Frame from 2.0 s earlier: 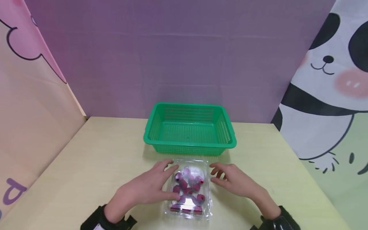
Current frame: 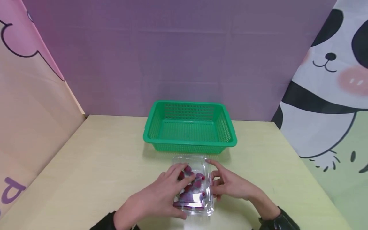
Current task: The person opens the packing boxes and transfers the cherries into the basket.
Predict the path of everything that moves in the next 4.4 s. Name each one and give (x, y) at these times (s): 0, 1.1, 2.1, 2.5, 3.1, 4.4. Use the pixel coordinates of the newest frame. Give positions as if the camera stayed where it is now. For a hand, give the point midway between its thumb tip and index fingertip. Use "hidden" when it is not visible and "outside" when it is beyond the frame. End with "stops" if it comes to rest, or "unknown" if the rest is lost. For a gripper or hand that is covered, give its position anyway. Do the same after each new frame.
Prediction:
clear plastic clamshell box: (192, 186) (192, 185) (193, 186) (195, 188) (197, 189) (201, 186)
left hand: (193, 195) (195, 193) (196, 177) (190, 165) (181, 154) (153, 164)
right hand: (207, 173) (208, 174) (209, 177) (211, 177) (214, 176) (217, 174)

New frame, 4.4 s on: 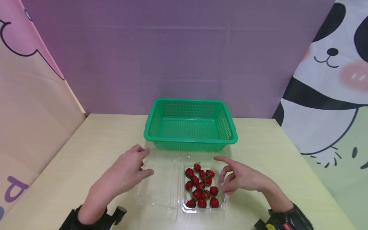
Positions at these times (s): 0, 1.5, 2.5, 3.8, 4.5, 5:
pair of red cherries: (193, 170) (193, 170) (193, 170) (192, 167) (196, 165) (201, 157)
left hand: (154, 162) (156, 173) (179, 173) (188, 183) (188, 183) (192, 182)
right hand: (218, 171) (216, 166) (204, 163) (195, 164) (199, 161) (204, 153)

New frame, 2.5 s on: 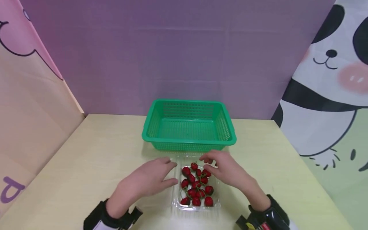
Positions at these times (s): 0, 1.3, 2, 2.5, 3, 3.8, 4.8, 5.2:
pair of red cherries: (190, 169) (190, 168) (194, 167) (199, 158) (204, 146) (210, 133) (215, 137) (215, 138)
left hand: (177, 174) (186, 184) (186, 184) (189, 184) (193, 183) (188, 196) (186, 199) (185, 199)
right hand: (203, 164) (193, 166) (197, 162) (202, 154) (210, 143) (217, 132) (219, 134) (219, 135)

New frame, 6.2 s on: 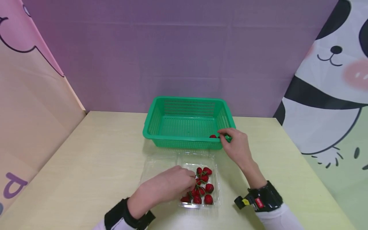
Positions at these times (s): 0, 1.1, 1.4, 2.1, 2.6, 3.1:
pair of red cherries: hidden hidden hidden (194, 186) (194, 183) (192, 179)
left hand: (189, 192) (194, 188) (195, 188) (197, 183) (197, 179) (197, 173)
right hand: (220, 134) (220, 134) (220, 134) (213, 140) (203, 160) (203, 171)

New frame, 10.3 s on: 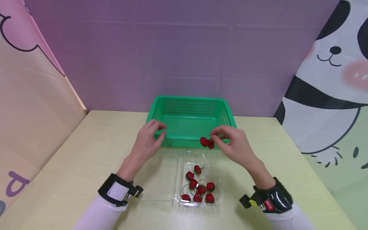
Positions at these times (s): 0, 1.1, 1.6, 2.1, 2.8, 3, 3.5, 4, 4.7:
pair of red cherries: (208, 142) (216, 129) (219, 129) (220, 130) (221, 133) (221, 134) (220, 135) (220, 135) (212, 136)
left hand: (166, 131) (183, 149) (190, 164) (194, 177) (194, 183) (193, 184) (194, 186) stops
right hand: (212, 136) (223, 124) (224, 123) (224, 124) (224, 128) stops

